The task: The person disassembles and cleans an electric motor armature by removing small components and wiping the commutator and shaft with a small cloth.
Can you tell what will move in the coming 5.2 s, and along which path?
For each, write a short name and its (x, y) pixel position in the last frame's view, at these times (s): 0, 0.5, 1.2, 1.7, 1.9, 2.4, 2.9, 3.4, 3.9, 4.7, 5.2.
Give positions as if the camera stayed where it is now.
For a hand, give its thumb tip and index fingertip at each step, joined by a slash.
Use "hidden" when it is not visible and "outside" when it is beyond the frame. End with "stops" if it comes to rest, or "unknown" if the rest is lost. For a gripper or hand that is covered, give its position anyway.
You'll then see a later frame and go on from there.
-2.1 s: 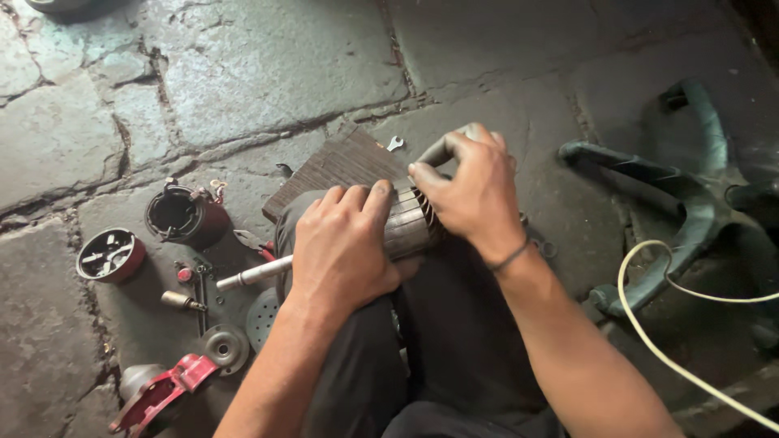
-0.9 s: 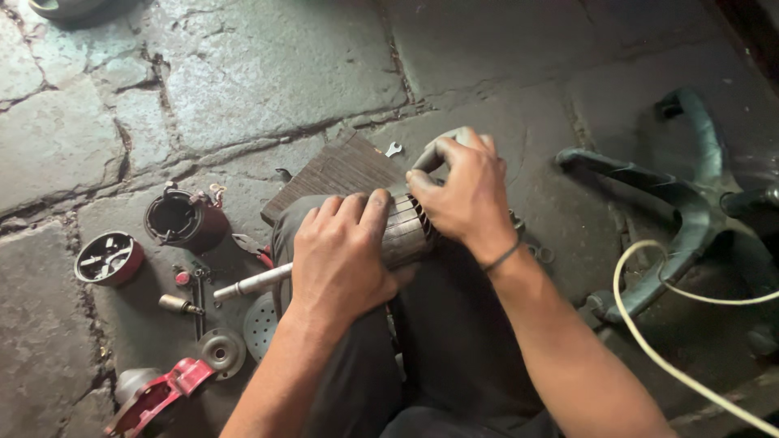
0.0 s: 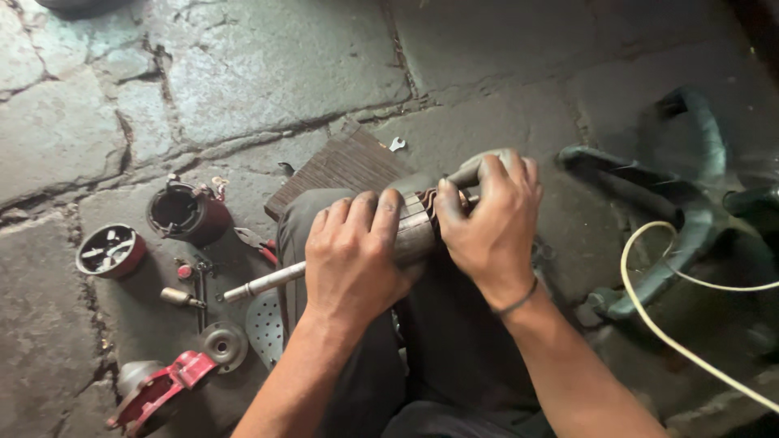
small gray abrasive cloth: (464, 201) (462, 234) (468, 225) (471, 228) (471, 232) (471, 240) (471, 239) (487, 268) hidden hidden (468, 222)
left hand: (413, 264)/(393, 193) (411, 267)/(392, 191) (412, 267)/(394, 191) (419, 262)/(399, 198) (416, 263)/(396, 200) (417, 267)/(397, 200) (420, 274)/(397, 199) (417, 281)/(397, 215) (412, 267)/(397, 186) (406, 271)/(395, 191) (396, 279)/(395, 194)
right hand: (444, 188)/(460, 186) (443, 226)/(458, 219) (446, 213)/(459, 208) (446, 215)/(458, 208) (434, 193)/(445, 188) (446, 225)/(456, 218) (447, 229)/(459, 223) (461, 253)/(477, 248) (443, 189)/(455, 183) (424, 170)/(437, 170) (444, 212)/(456, 208)

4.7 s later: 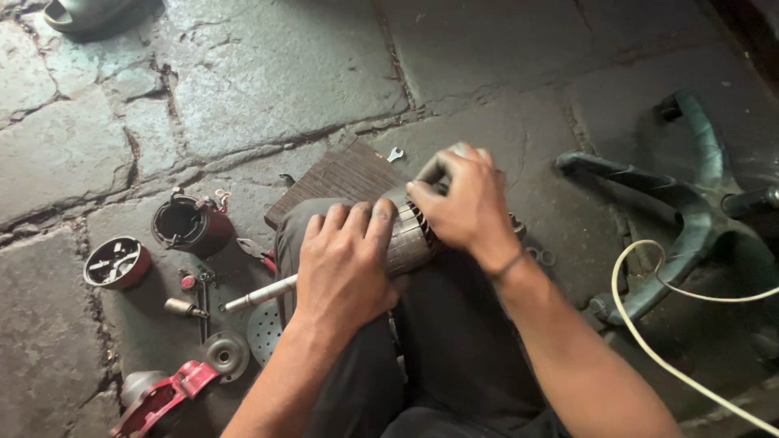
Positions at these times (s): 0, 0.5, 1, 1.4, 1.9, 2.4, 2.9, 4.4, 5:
small gray abrasive cloth: hidden (455, 232) (456, 237) (458, 241) (461, 246) (464, 251) hidden hidden hidden
right hand: (414, 181)/(427, 181) (432, 222)/(444, 218) (433, 227)/(443, 222) (411, 186)/(420, 181) (419, 192)/(427, 187) (444, 236)/(456, 235) (430, 209)/(444, 206) (428, 185)/(441, 187) (412, 179)/(428, 176)

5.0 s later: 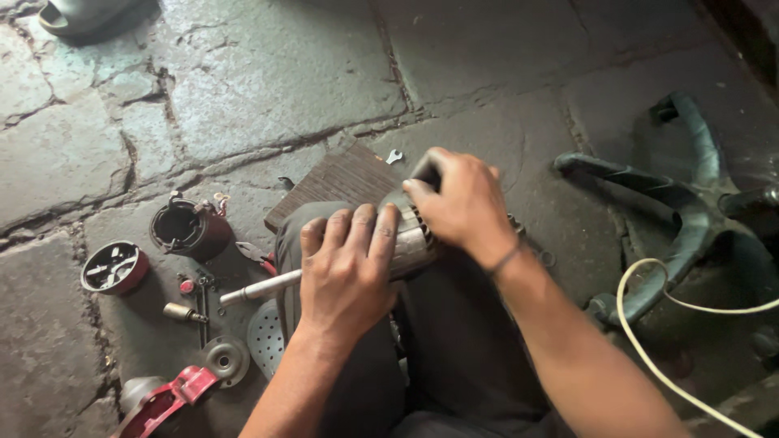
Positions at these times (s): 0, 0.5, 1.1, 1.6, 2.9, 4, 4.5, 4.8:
motor armature with steel shaft and copper commutator: (404, 243) (403, 240) (402, 237) (396, 241) (387, 240) stops
small gray abrasive cloth: hidden (496, 263) (524, 265) (480, 232) (434, 213) (451, 227) (448, 234) (448, 236)
left hand: (385, 268)/(390, 204) (394, 272)/(389, 202) (395, 275)/(387, 199) (430, 266)/(418, 197) (437, 262)/(429, 219) (421, 258)/(422, 215) (436, 242)/(423, 215) (426, 240)/(420, 216)
right hand: (407, 179)/(423, 177) (486, 252)/(490, 252) (523, 232)/(497, 233) (495, 205)/(483, 206) (443, 232)/(448, 213) (454, 243)/(457, 201) (466, 232)/(443, 217) (462, 229)/(448, 219)

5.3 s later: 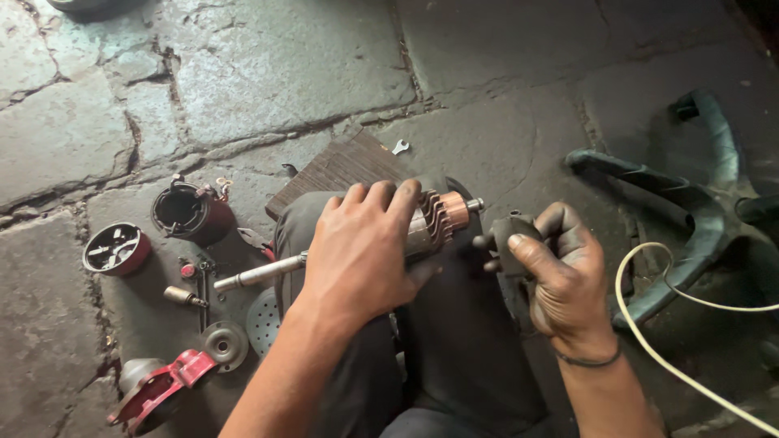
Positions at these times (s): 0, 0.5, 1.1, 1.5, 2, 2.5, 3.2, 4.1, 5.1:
small gray abrasive cloth: (514, 243) (514, 237) (485, 236) (504, 233) (488, 231) (452, 223) (453, 225) (460, 245) (443, 246)
left hand: (426, 267)/(410, 179) (427, 268)/(404, 180) (428, 265)/(405, 186) (425, 265)/(404, 190) (424, 261)/(402, 191) (421, 260)/(397, 192) (415, 263)/(400, 191) (416, 267)/(406, 189) (415, 273)/(410, 191)
right hand: (516, 238)/(532, 233) (536, 217)/(509, 212) (487, 239)/(484, 224) (488, 235)/(499, 212) (482, 228)/(481, 199) (448, 208)/(460, 203) (448, 214)/(467, 217) (462, 231)/(476, 208) (437, 214)/(448, 209)

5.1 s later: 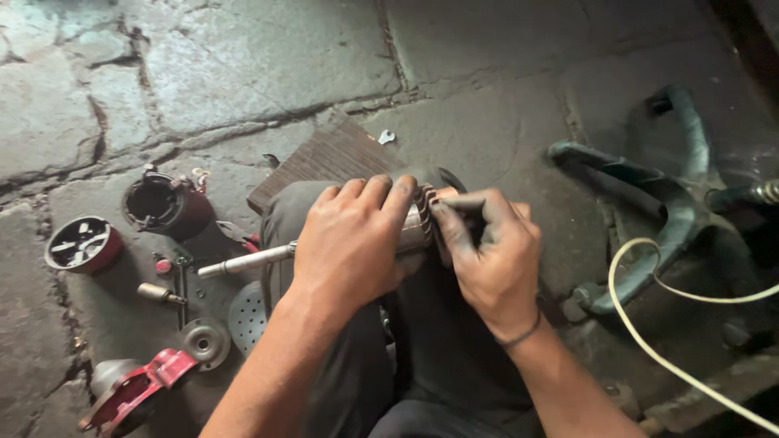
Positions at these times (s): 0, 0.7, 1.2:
small gray abrasive cloth: (443, 234) (435, 196) (439, 205)
right hand: (438, 202)/(448, 196) (432, 161)/(443, 164) (441, 176)/(452, 176)

